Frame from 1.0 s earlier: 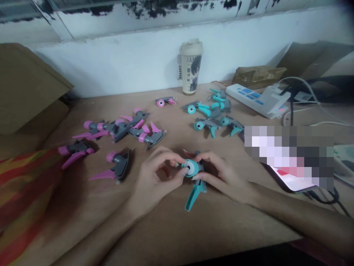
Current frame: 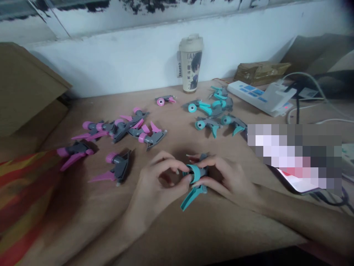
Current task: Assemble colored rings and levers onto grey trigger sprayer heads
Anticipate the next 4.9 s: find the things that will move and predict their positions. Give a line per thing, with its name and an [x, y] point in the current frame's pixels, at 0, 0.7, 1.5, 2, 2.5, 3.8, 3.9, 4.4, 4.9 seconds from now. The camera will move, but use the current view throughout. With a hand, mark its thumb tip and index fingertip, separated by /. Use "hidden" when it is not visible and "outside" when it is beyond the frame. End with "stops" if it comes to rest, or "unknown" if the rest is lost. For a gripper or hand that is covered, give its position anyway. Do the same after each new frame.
teal and grey trigger sprayer head: [197, 181] [197, 183] [204, 152] [209, 125] stops
pink and grey trigger sprayer head: [154, 137] [154, 137] [154, 137] [153, 140] [181, 153] [185, 162] stops
white ring gasket: [192, 175] [192, 176] [195, 145] hidden hidden hidden hidden hidden hidden
left hand: [188, 177]/[190, 175] [194, 185]/[196, 176] [176, 165]/[181, 161] [154, 149]/[147, 138] [175, 163]/[181, 160] [183, 169]/[183, 162] [183, 169]/[183, 163] [185, 174]/[184, 166] [181, 168]/[180, 160]
right hand: [197, 186]/[197, 171] [197, 184]/[196, 174] [200, 154]/[203, 144] [204, 121]/[205, 110] [183, 164]/[176, 148] [185, 175]/[181, 164] [184, 176]/[182, 166] [182, 180]/[181, 166] [181, 172]/[181, 162]

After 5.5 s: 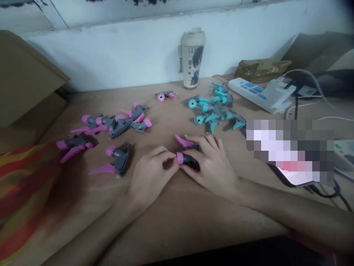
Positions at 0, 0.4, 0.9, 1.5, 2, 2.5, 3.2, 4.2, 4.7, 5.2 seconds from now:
pink and grey trigger sprayer head: [188, 154] [188, 152] [189, 148] [188, 149] [186, 150] [186, 151] [188, 151] [185, 155] [192, 139] [210, 118]
white ring gasket: hidden hidden [172, 146] [180, 151] [181, 153] [180, 155] hidden [182, 157] [188, 142] hidden
left hand: [175, 161]/[176, 166] [174, 158]/[173, 162] [169, 146]/[170, 155] [177, 154]/[172, 154] [177, 157]/[176, 156] [178, 159]/[179, 154] [179, 158]/[179, 156] [174, 154]/[183, 155] [173, 158]/[182, 151] [175, 157]/[180, 156]
right hand: [182, 164]/[182, 155] [185, 160]/[183, 151] [184, 160]/[184, 148] [184, 161]/[182, 149] [184, 165]/[181, 151] [184, 165]/[181, 150] [184, 165]/[180, 152] [182, 169]/[180, 155] [190, 149]/[190, 139] [204, 121]/[204, 114]

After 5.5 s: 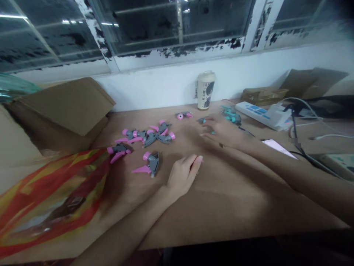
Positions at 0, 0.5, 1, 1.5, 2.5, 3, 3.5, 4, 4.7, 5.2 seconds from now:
pink and grey trigger sprayer head: [152, 163] [151, 166] [206, 170] [234, 180] [223, 179] [224, 177] [222, 175] [223, 173] [220, 173] [224, 167]
left hand: [200, 159]/[202, 166] [225, 198]/[215, 204] [222, 192]/[216, 199] [212, 169]/[211, 172] [206, 176]/[205, 177] [207, 176]/[208, 175] [207, 174]/[209, 173] [210, 172]/[212, 172] [208, 169]/[208, 174] [195, 158]/[195, 161]
right hand: [202, 134]/[200, 128] [138, 167]/[149, 153] [197, 174]/[200, 166] [225, 183]/[219, 171] [215, 185]/[210, 174] [216, 181]/[210, 169] [215, 176]/[210, 165] [214, 173]/[210, 163] [215, 171]/[211, 164] [217, 167]/[216, 155]

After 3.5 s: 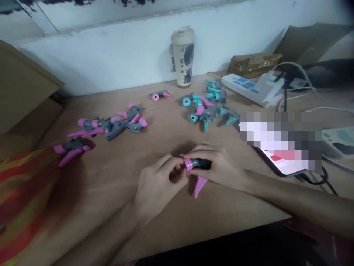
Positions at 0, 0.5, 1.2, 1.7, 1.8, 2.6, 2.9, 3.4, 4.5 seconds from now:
pink and grey trigger sprayer head: [199, 169] [201, 166] [197, 166] [202, 158] [202, 156] [197, 168] [196, 169] [198, 169] [199, 177]
white ring gasket: hidden hidden hidden [172, 149] [170, 148] [188, 165] [188, 165] [188, 166] hidden
left hand: [180, 170]/[183, 169] [183, 169]/[185, 168] [181, 164]/[181, 170] [167, 152]/[167, 155] [165, 152]/[166, 155] [181, 165]/[179, 167] [181, 167]/[179, 164] [183, 169]/[185, 165] [183, 174]/[186, 174]
right hand: [189, 172]/[183, 160] [188, 169]/[183, 158] [191, 165]/[185, 157] [190, 163]/[190, 147] [192, 161]/[192, 145] [188, 178]/[185, 159] [188, 178]/[185, 159] [188, 180]/[185, 160] [188, 188]/[187, 168]

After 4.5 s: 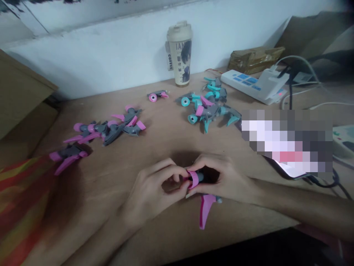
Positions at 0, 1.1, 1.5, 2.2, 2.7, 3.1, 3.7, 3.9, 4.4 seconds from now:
pink and grey trigger sprayer head: [201, 186] [196, 177] [194, 183] [205, 114] [211, 107] stops
pink and grey trigger sprayer head: [158, 96] [158, 96] [158, 96] [158, 96] [158, 96] [155, 99] [182, 127] [199, 153] [191, 167]
left hand: [184, 180]/[187, 181] [177, 174]/[180, 174] [189, 187]/[189, 182] [175, 169]/[181, 171] [169, 166]/[178, 169] [172, 170]/[178, 172] [148, 169]/[161, 169] [165, 176]/[170, 171] [186, 178]/[186, 165]
right hand: [190, 197]/[188, 175] [191, 182]/[189, 161] [191, 180]/[184, 166] [199, 107]/[199, 103] [163, 99]/[164, 93] [150, 103]/[149, 99] [178, 137]/[178, 127] [194, 167]/[194, 151] [193, 179]/[187, 173]

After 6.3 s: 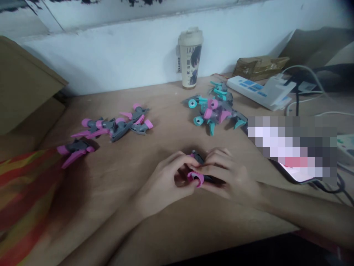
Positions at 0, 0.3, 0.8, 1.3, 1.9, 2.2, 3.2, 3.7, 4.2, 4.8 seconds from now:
pink and grey trigger sprayer head: [197, 169] [197, 167] [199, 165] [200, 164] [207, 165] [209, 166] [204, 165] [204, 167] [206, 167] [202, 160]
white ring gasket: hidden hidden hidden hidden hidden [177, 152] [201, 170] [201, 172] [201, 168] [200, 164]
left hand: [195, 182]/[200, 171] [191, 182]/[199, 170] [192, 181]/[200, 166] [192, 175]/[193, 165] [193, 171]/[195, 175] [175, 159]/[177, 164] [193, 178]/[194, 176] [195, 176]/[198, 174] [196, 177]/[200, 177] [185, 166]/[188, 166]
right hand: [198, 184]/[197, 178] [200, 180]/[198, 179] [200, 176]/[198, 176] [200, 175]/[199, 168] [201, 169]/[201, 164] [200, 173]/[203, 165] [204, 183]/[198, 163] [203, 182]/[198, 164] [201, 183]/[199, 168] [201, 175]/[198, 158]

